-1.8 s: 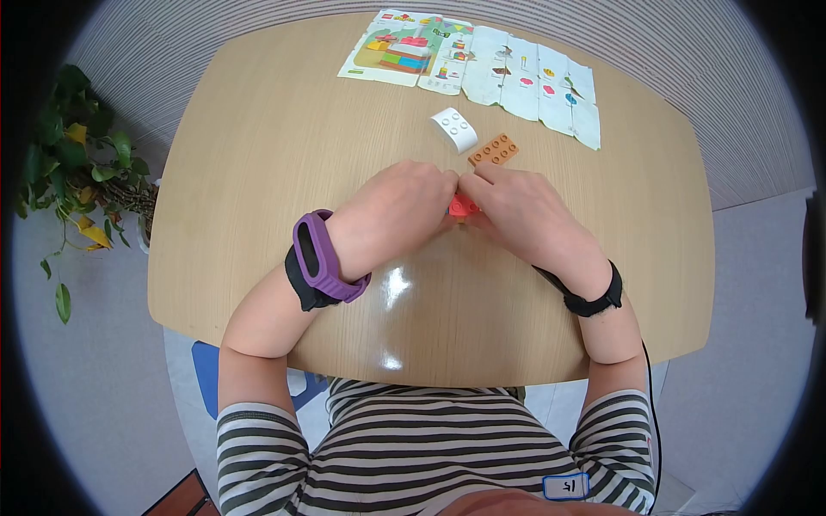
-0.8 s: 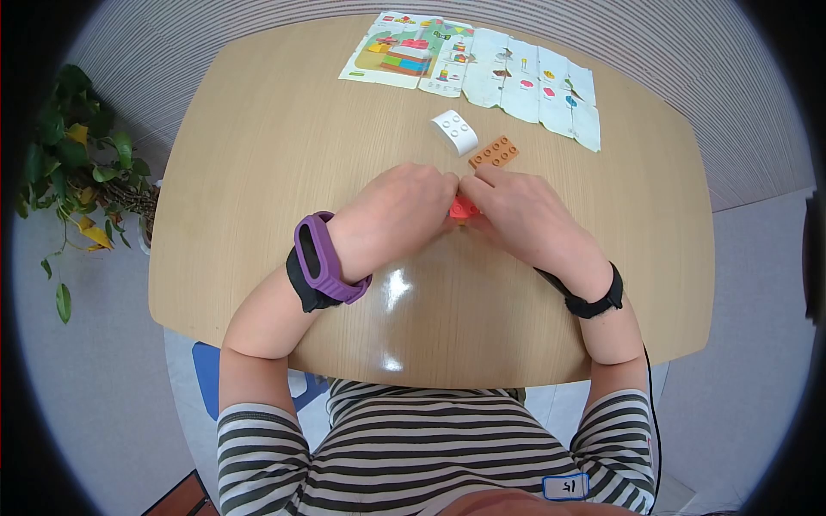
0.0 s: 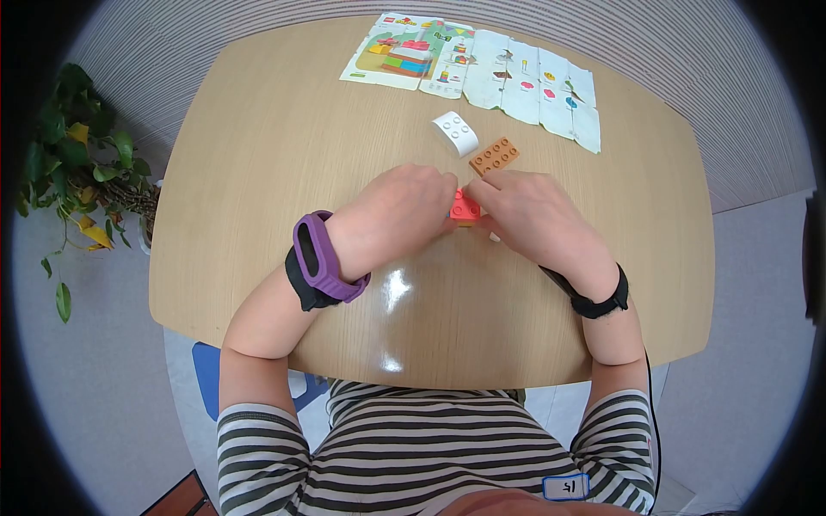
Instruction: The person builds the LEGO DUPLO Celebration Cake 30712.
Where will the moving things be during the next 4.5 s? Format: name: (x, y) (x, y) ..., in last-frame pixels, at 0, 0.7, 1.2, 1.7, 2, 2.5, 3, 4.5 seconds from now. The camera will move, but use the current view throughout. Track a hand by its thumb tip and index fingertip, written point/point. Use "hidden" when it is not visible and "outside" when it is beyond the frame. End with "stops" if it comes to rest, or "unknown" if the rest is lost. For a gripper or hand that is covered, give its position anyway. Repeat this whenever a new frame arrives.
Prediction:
brown 2x4 DUPLO plate: (494, 156) (494, 156) (494, 156) (492, 159) (491, 161) (489, 166) (491, 163) (453, 204)
left hand: (450, 224)/(431, 202) (427, 226)/(417, 206) (429, 227)/(419, 207) (430, 228)/(419, 206) (429, 227)/(419, 206) (429, 228)/(420, 207) (429, 231)/(418, 205) (426, 226)/(410, 202)
right hand: (485, 206)/(490, 202) (540, 174)/(535, 166) (530, 169)/(524, 153) (524, 169)/(525, 171) (519, 171)/(520, 171) (515, 173)/(513, 164) (517, 179)/(522, 166) (485, 220)/(491, 201)

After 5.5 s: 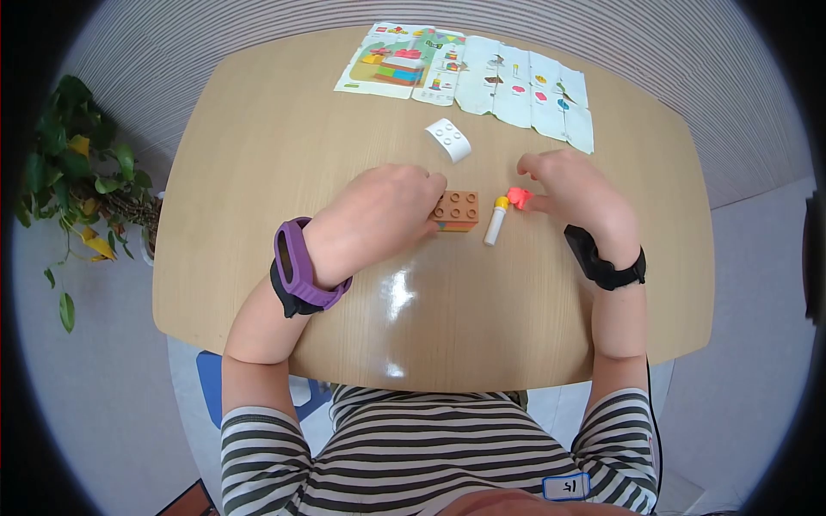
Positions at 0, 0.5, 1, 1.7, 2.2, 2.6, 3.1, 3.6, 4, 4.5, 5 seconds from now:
coral DUPLO flower: (519, 197) (520, 194) (522, 197) (488, 191) (462, 209) stops
right hand: (532, 204)/(531, 177) (527, 206)/(527, 191) (531, 218)/(525, 192) (491, 218)/(486, 170) (468, 234)/(465, 196) (464, 225)/(467, 195) (462, 223)/(461, 193) unknown

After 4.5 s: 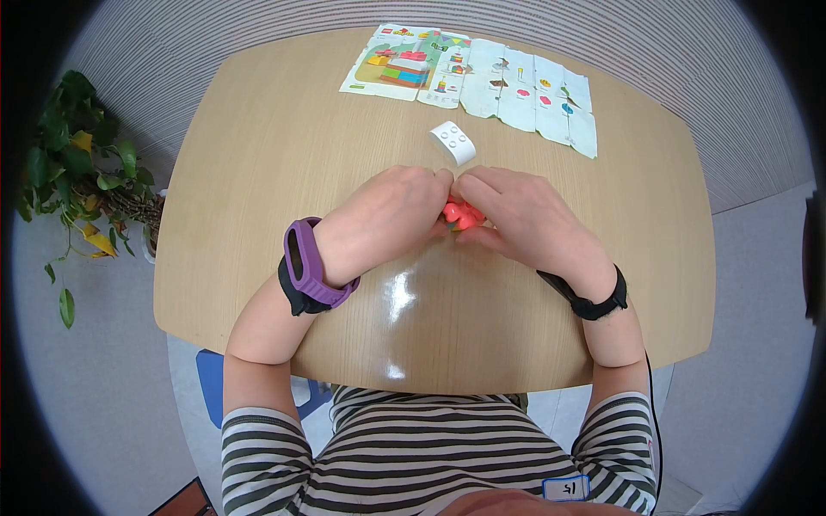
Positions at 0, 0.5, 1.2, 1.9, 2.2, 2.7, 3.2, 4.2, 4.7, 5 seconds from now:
stack of colorful DUPLO bricks: (454, 228) (454, 228) (454, 228) (455, 227) (456, 229) (460, 228) (457, 229) (519, 169) (527, 179) (541, 179)
brown 2x4 DUPLO plate: hidden hidden hidden hidden (452, 206) (457, 210) (477, 190) (521, 149) (523, 160) (538, 157)
coral DUPLO flower: (463, 213) (463, 213) (465, 212) (467, 210) (467, 209) (478, 199) (466, 206) (543, 154) (541, 163) (554, 157)
right hand: (470, 229)/(459, 196) (468, 231)/(459, 195) (470, 229)/(471, 204) (472, 235)/(470, 201) (484, 238)/(474, 194) (481, 225)/(474, 189) (470, 226)/(471, 201) (537, 168)/(530, 138) (544, 176)/(535, 147) (560, 175)/(552, 144)

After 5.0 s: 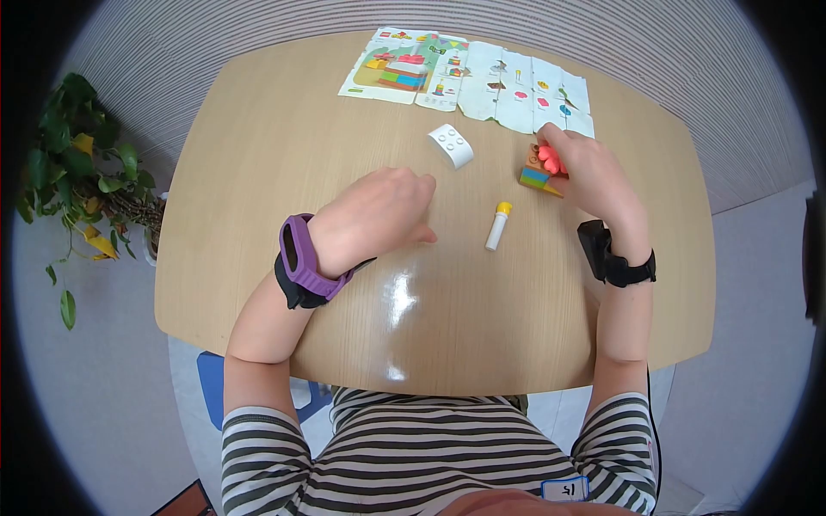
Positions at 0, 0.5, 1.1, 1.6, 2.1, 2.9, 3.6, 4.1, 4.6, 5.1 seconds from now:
white toy candle with yellow flame: (498, 226) (498, 226) (498, 226) (498, 226) (472, 255) (463, 197) (465, 213) (459, 204) (454, 195) (449, 188)
white curved DUPLO brick: (450, 144) (450, 144) (450, 144) (450, 144) (465, 149) (445, 210) (457, 226) (451, 225) (452, 213) (454, 201)
left hand: (423, 236)/(417, 195) (421, 238)/(415, 199) (422, 238)/(415, 200) (422, 223)/(422, 185) (443, 149)/(462, 129) (434, 228)/(434, 201) (455, 238)/(444, 216) (458, 236)/(444, 218) (450, 227)/(446, 210) (447, 218)/(422, 200)
right hand: (558, 177)/(549, 146) (558, 175)/(550, 143) (482, 213)/(465, 166) (498, 233)/(477, 204) (487, 255)/(481, 245) (475, 206)/(480, 197) (467, 220)/(469, 207) (461, 223)/(468, 208) (456, 219)/(464, 202) (543, 161)/(542, 111)

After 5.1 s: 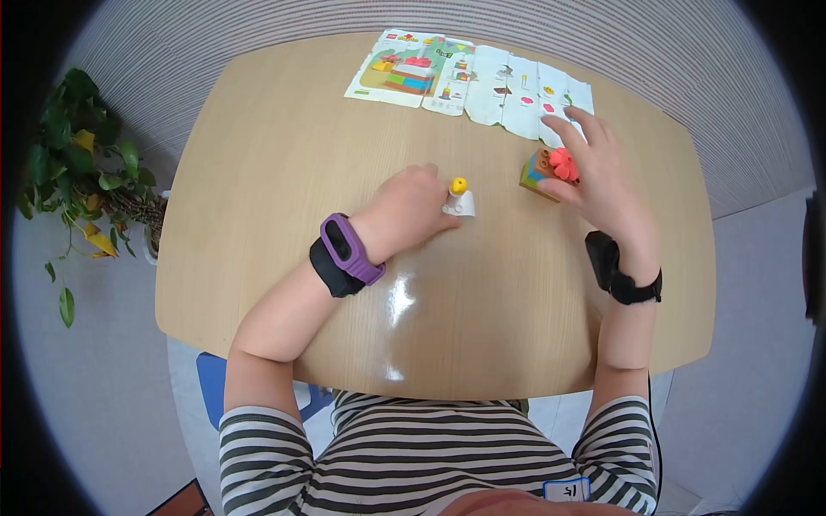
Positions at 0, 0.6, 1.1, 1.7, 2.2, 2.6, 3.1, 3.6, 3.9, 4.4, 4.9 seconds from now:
stack of colorful DUPLO bricks: (537, 179) (501, 175) (502, 174) (502, 174) (515, 181) stops
brown 2x4 DUPLO plate: (546, 163) (507, 158) (507, 158) (508, 157) (517, 161) stops
coral DUPLO flower: (564, 164) (517, 160) (517, 159) (517, 159) (530, 156) stops
white toy candle with yellow flame: (457, 193) (434, 171) stops
white curved DUPLO brick: (461, 206) (440, 186) (440, 186) (440, 187) (438, 189) (430, 189) stops
black handheld controller: hidden hidden hidden hidden hidden hidden hidden hidden hidden (531, 417) (574, 434)
left hand: (454, 224)/(428, 205) (436, 201)/(415, 185) (432, 202)/(423, 177) (432, 202)/(416, 186) (429, 211)/(414, 180) (406, 214)/(410, 160) (407, 208)/(405, 158) (402, 204)/(401, 158) (401, 206)/(399, 161) (403, 202)/(400, 160) (388, 191)/(380, 157)
right hand: (551, 168)/(552, 119) (511, 182)/(512, 147) (512, 183)/(512, 145) (511, 182)/(513, 145) (566, 233)/(569, 178) (532, 440)/(526, 435) (513, 427)/(517, 407) (511, 420)/(530, 399) (506, 409)/(517, 395) (520, 433)/(538, 425) (578, 463)/(588, 434)

